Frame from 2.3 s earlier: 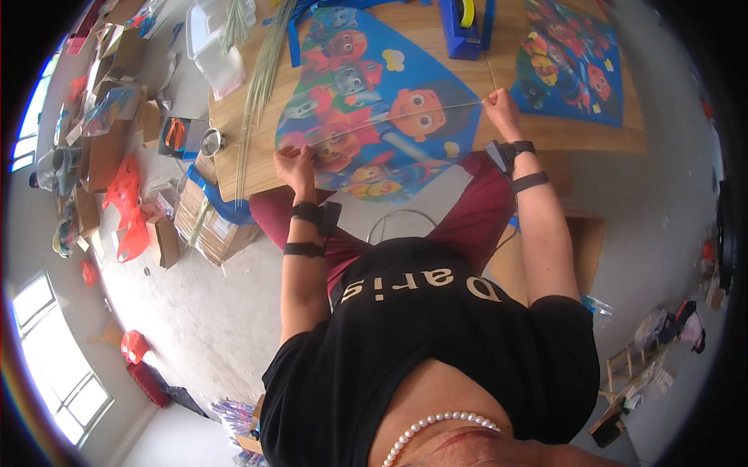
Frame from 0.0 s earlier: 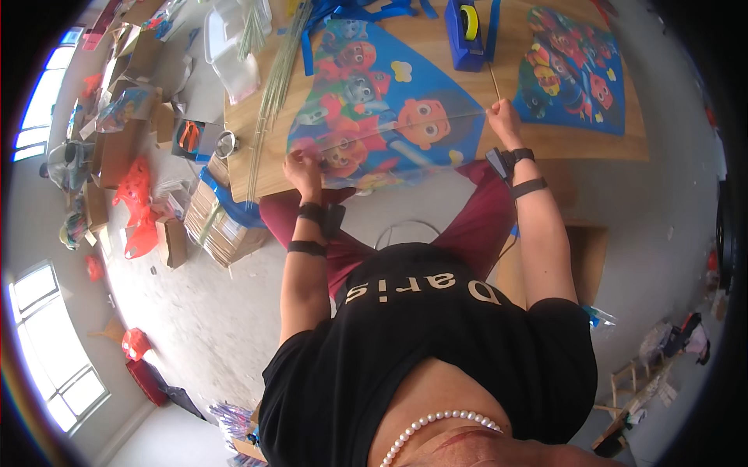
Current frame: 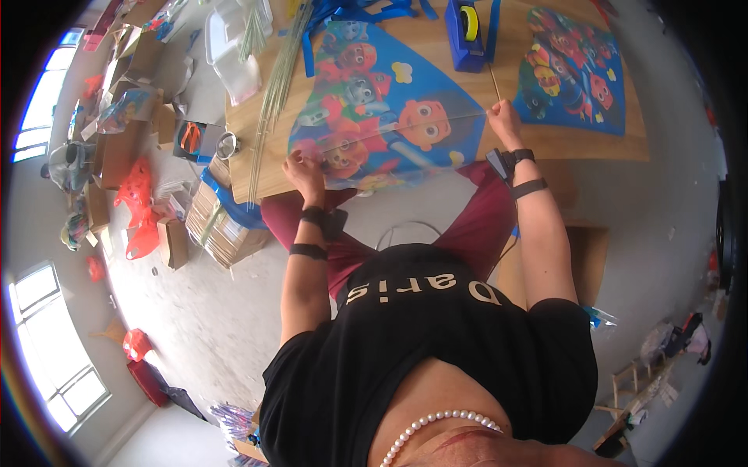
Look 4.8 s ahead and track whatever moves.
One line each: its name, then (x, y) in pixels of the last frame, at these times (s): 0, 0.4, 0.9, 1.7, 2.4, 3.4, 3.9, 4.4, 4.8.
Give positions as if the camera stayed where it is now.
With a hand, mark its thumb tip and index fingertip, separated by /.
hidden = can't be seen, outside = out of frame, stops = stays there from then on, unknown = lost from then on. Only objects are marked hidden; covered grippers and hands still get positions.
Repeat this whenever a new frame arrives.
left hand: (306, 158)/(297, 152) (318, 171)/(297, 152) (374, 166)/(362, 134) unknown
right hand: (489, 109)/(495, 108) (487, 108)/(493, 107) (486, 109)/(492, 108) (486, 110)/(493, 107) (409, 144)/(402, 125) (432, 150)/(426, 123) (424, 147)/(412, 127) (482, 132)/(466, 117) (497, 132)/(490, 116)

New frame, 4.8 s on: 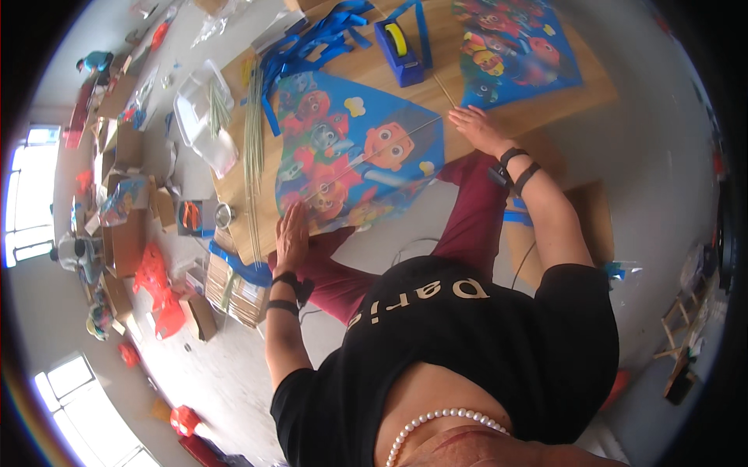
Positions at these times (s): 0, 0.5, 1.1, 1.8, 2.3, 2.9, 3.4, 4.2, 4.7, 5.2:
blue cartoon kite sheet: (351, 152) (357, 151) (372, 148) (371, 173) (401, 199) (404, 204) (403, 206) (405, 190) stops
left hand: (304, 229)/(302, 206) (373, 216)/(370, 192) (397, 110)/(379, 94) (341, 116)/(348, 104) (345, 117)/(355, 105) (345, 115)/(355, 109) (351, 119)/(361, 111) (339, 121)/(346, 119) (332, 130)/(337, 126) (340, 133)/(347, 128)
right hand: (459, 131)/(448, 118) (430, 171)/(433, 167) (353, 165)/(355, 160) (349, 102)/(343, 69) (339, 93)/(330, 86) (344, 103)/(331, 91) (354, 115)/(336, 92) (414, 42)/(415, 45) (409, 61)/(411, 65) (414, 68)/(415, 71)

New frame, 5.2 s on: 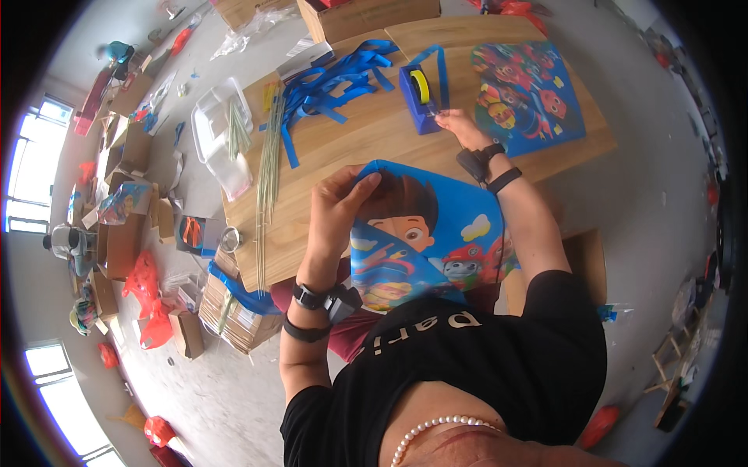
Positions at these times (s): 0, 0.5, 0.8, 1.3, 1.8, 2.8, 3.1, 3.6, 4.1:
blue cartoon kite sheet: (421, 239) (425, 240) (416, 244) (407, 258) stops
short piece of clear tape: (431, 113) (446, 123) (413, 109) (379, 170) (379, 170) (375, 172) (377, 168) (376, 169) hidden
right hand: (435, 116)/(436, 119) (446, 124)/(448, 127) (442, 110)/(419, 106) (406, 153)/(381, 164) (408, 153)/(383, 162) (400, 156)/(378, 165) (398, 159)/(378, 162) (391, 173)/(380, 165) (377, 163)/(382, 152)

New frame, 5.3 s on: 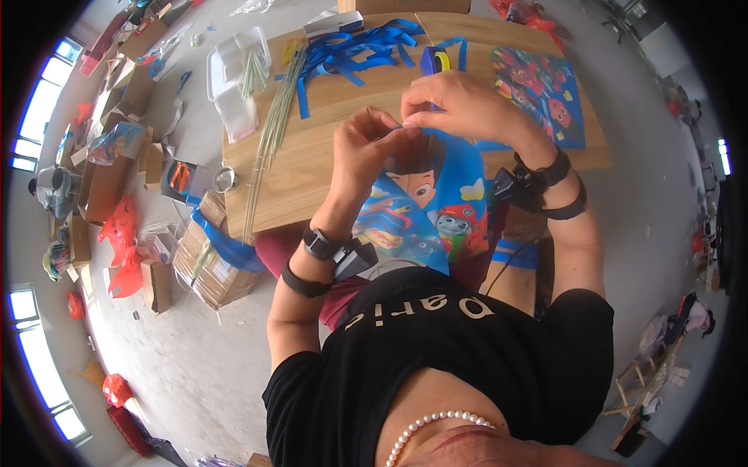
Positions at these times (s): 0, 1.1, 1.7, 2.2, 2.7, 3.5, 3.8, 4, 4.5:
blue cartoon kite sheet: (418, 210) (368, 128) (371, 49) (363, 138) (356, 144) (362, 143) (371, 139) (365, 137) (372, 133)
thin bamboo stick: hidden (370, 57) (397, 17) (394, 123) (384, 123) (382, 120) (398, 105) (392, 106) (411, 113)
left hand: (409, 130)/(397, 130) (287, 104)/(287, 90) (293, 110)/(299, 104) (297, 203)/(301, 200) (306, 207)/(305, 194) (371, 200)/(364, 174) (381, 190)/(376, 164) (375, 200)/(365, 174) (293, 165)/(283, 159)
right hand: (414, 121)/(416, 118) (464, 36)/(459, 40) (480, 63)/(480, 56) (451, 166)/(451, 164) (424, 144)/(426, 141) (416, 146)/(417, 144) (428, 138)/(432, 131) (411, 141)/(411, 128) (408, 160)/(406, 137)

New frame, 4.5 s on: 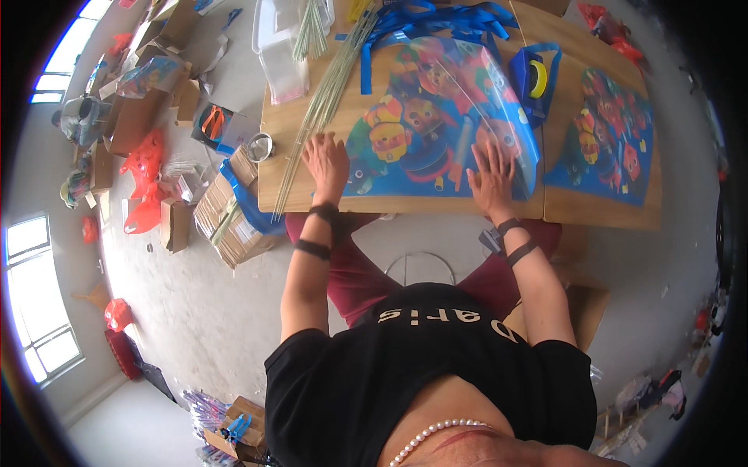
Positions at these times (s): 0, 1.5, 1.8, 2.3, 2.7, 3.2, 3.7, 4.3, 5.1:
thin bamboo stick: hidden (311, 135) (402, 200) (410, 211) (410, 191) (407, 192) (408, 190) (404, 187) (402, 187)
left hand: (341, 143)/(332, 134) (283, 180)/(280, 180) (369, 218)/(367, 215) (403, 216)/(405, 209) (398, 194)/(399, 191) (395, 193)/(396, 189) (393, 192)/(394, 190) (391, 183)/(392, 177) (392, 190)/(393, 181)
right hand: (471, 171)/(476, 146) (472, 167)/(477, 144) (452, 171)/(447, 168) (476, 196)/(475, 194) (480, 204)/(484, 191) (477, 203)/(478, 190) (475, 208)/(473, 190) stops

